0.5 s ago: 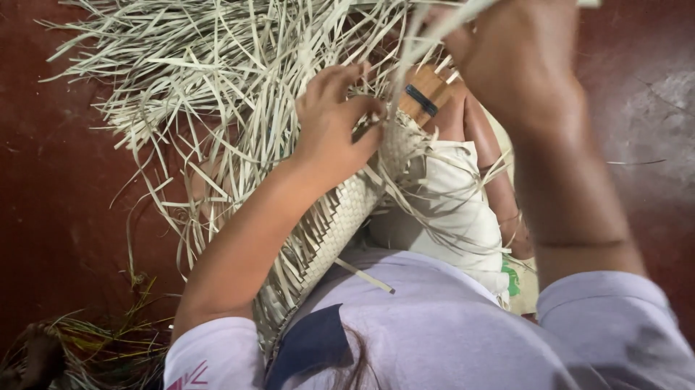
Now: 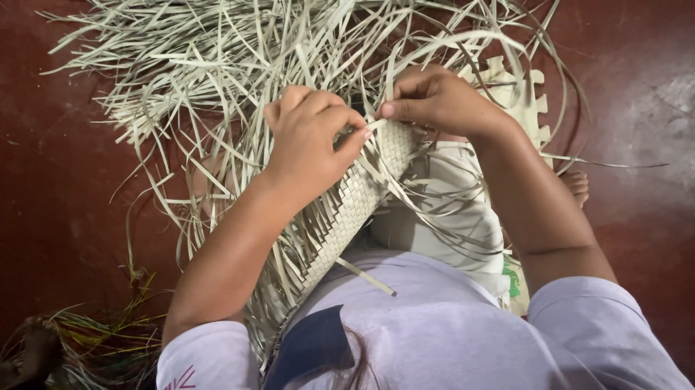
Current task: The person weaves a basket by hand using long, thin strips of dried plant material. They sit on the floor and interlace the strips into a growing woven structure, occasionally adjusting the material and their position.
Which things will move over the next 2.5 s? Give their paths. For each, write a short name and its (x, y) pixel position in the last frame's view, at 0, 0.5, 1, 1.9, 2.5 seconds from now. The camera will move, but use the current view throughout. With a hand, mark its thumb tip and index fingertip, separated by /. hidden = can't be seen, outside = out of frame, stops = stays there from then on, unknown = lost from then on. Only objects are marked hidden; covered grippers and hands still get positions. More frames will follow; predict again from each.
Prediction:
long dried plant strip: (391, 76) (385, 81) (387, 78) (401, 99) (395, 92)
left hand: (368, 131)/(364, 133) (358, 137)/(350, 147) (366, 140)/(357, 149) (368, 146)/(365, 148) (371, 141)/(372, 144)
right hand: (381, 114)/(392, 123) (379, 113)/(409, 125) (369, 119)/(374, 130) (394, 154)/(400, 148) (393, 132)/(395, 129)

